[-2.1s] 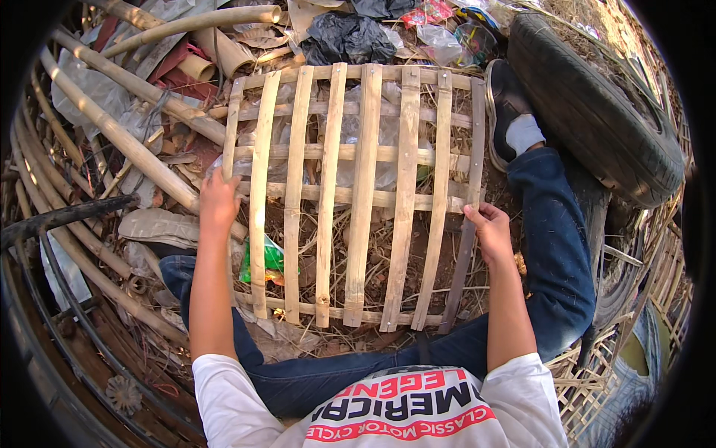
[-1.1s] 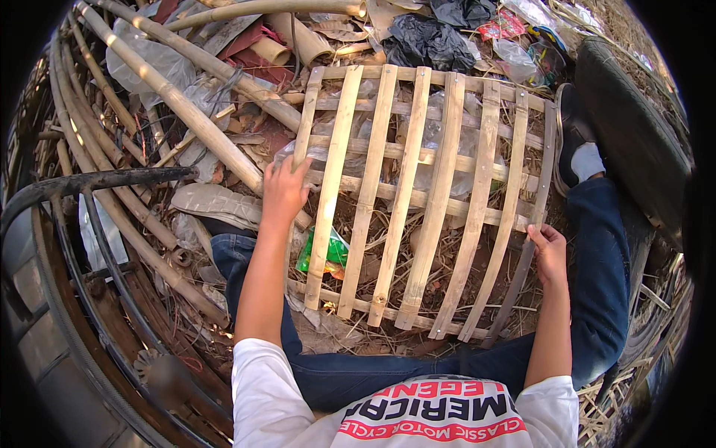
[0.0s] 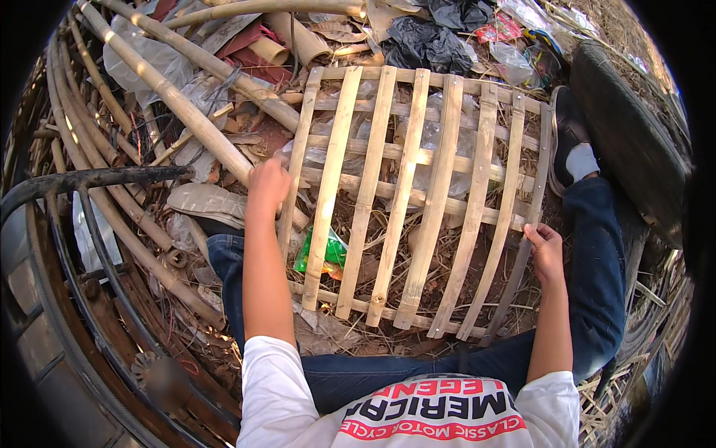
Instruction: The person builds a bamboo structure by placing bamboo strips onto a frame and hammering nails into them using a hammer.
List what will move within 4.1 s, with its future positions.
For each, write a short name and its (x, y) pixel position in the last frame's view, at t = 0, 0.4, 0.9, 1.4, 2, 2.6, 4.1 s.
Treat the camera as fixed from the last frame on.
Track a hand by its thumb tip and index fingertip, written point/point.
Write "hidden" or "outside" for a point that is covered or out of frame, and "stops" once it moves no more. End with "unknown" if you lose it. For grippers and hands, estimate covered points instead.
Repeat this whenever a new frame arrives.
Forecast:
crumpled clear plastic bag: (286, 153) (286, 154) (240, 128) (187, 133) (287, 141) (128, 146) (128, 146)
left hand: (283, 171)/(282, 152) (273, 167)/(274, 162) (183, 124)/(182, 126) (175, 177)/(151, 188) (270, 144)/(243, 115) (195, 101)/(174, 102) (297, 185)/(282, 148)

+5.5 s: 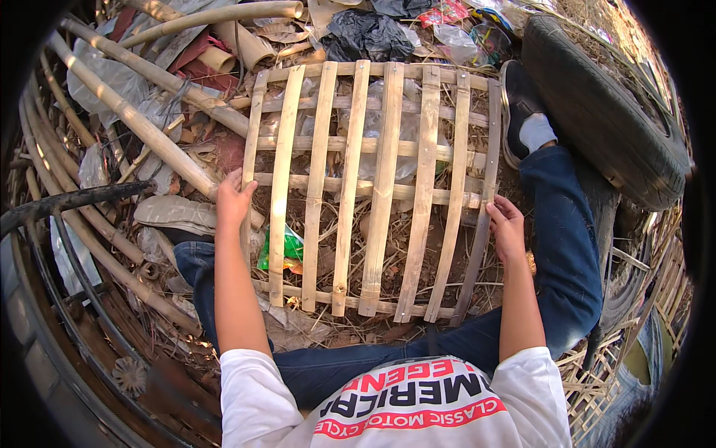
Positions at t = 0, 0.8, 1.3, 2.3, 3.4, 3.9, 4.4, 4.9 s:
left hand: (257, 182)/(247, 168) (259, 183)/(250, 171) (258, 183)/(251, 170) (255, 184)/(248, 172) (262, 180)/(252, 167) (325, 188)/(313, 160) (471, 260)/(473, 207) (469, 259)/(473, 206)

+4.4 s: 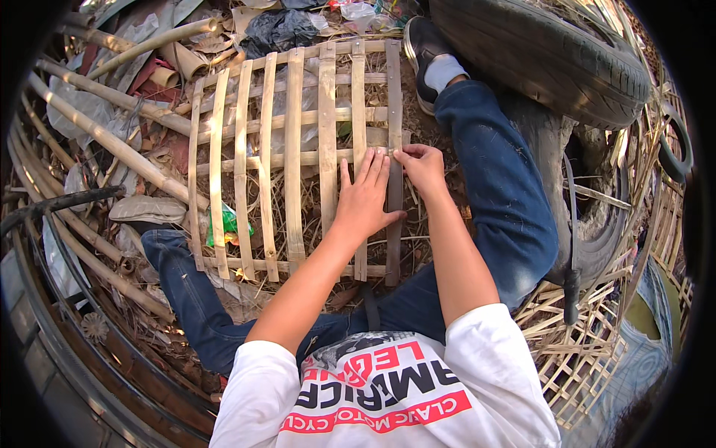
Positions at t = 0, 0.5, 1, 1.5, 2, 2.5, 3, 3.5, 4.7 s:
left hand: (399, 213)/(386, 157) (397, 212)/(386, 156) (364, 177)/(347, 138) (336, 158)/(342, 148) (337, 157)/(345, 147) (346, 153)/(348, 140) (352, 151)/(351, 142) (343, 146)/(335, 123) (202, 159)/(200, 164)
right hand: (396, 151)/(401, 151) (395, 151)/(403, 150) (392, 150)/(398, 149) (395, 154)/(401, 155) (397, 152)/(401, 155) (400, 150)/(406, 151) (406, 147)/(411, 148) (415, 146)/(416, 148) (406, 157)/(409, 158)

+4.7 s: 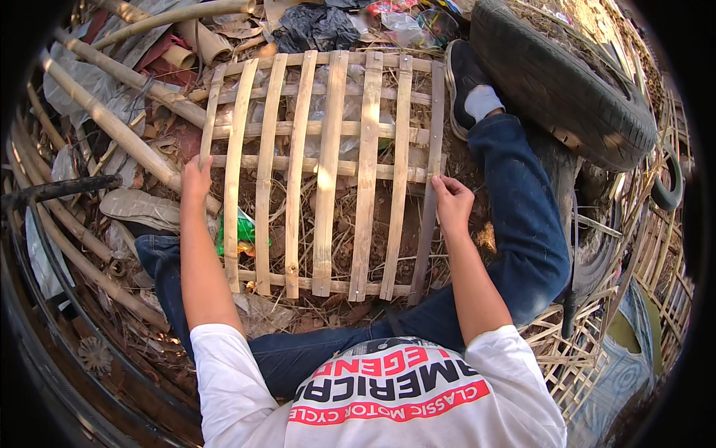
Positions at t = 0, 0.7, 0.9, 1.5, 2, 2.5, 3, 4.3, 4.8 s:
bamboo lattice frame: (324, 170) (326, 167) (322, 162) (329, 164) (313, 165) (309, 160) (313, 164) (329, 173) (326, 170)
left hand: (211, 155)/(207, 160) (214, 157)/(181, 136) (219, 166)/(180, 144) (221, 196)/(177, 177) (209, 219)/(161, 202) (212, 223)/(171, 209) (222, 229)/(178, 211) (409, 197)/(407, 178) (424, 183)/(426, 167)
right hand: (434, 177)/(435, 178) (426, 170)/(431, 168) (444, 183)/(462, 166) (527, 318)/(531, 314) (480, 267)/(482, 262) (476, 268)/(479, 264) (480, 268)/(480, 267) (440, 170)/(435, 172) (435, 173)/(431, 175)

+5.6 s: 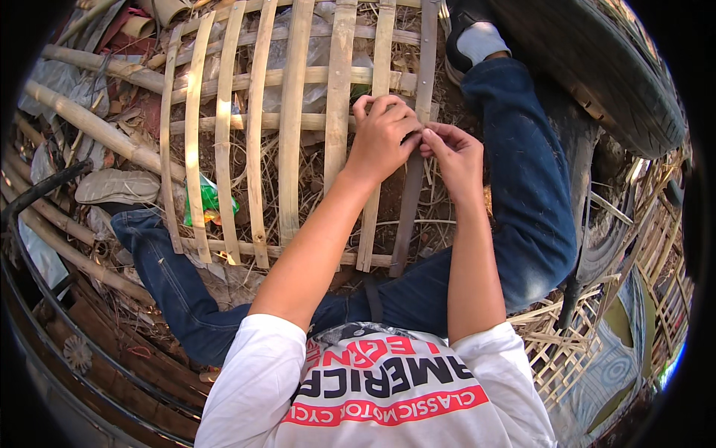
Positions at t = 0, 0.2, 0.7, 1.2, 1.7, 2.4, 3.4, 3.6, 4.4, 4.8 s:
bamboo lattice frame: (294, 123) (292, 125) (311, 120) (316, 125) (318, 128) (293, 138) (296, 124) stops
wooden-handled hammer: (492, 318) (492, 318) (492, 318) (492, 318) (503, 333) (520, 357) (459, 192) (455, 188) (452, 187) (460, 186)
right hand: (425, 130)/(425, 124) (496, 149)/(505, 128) (574, 278)/(592, 274) (532, 287)/(536, 286) (473, 293)/(483, 281) (505, 353)/(504, 358) (454, 183)/(447, 193) (447, 185)/(444, 191) (441, 187)/(441, 188) (448, 188)/(447, 188)

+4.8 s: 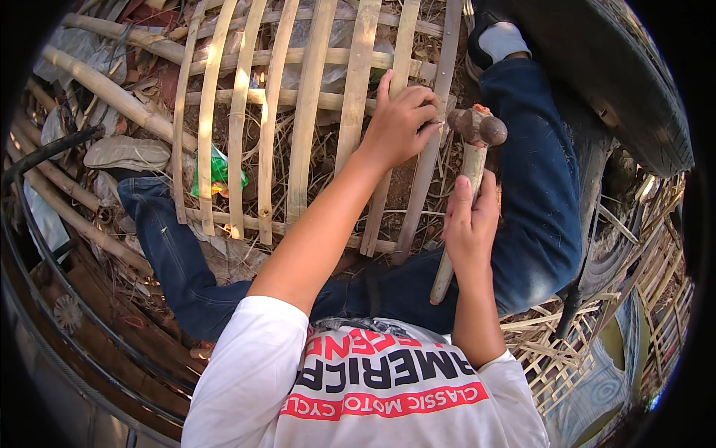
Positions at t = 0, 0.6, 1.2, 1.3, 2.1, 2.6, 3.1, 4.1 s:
wooden-handled hammer: (471, 177) (469, 174) (469, 174) (454, 169) (465, 171) (515, 195) (460, 187) (461, 183)
left hand: (433, 127)/(429, 121) (433, 127)/(431, 121) (435, 127)/(433, 121) (434, 123)/(430, 118) (436, 126)/(433, 118) (447, 159)/(432, 104) (443, 150)/(432, 108) (443, 150)/(429, 112)
right hand: (459, 178)/(457, 179) (462, 174)/(458, 179) (463, 178)/(461, 181) (451, 169)/(452, 170) (462, 175)/(460, 178) (518, 180)/(518, 180) (459, 167)/(465, 174) (458, 162)/(465, 168)

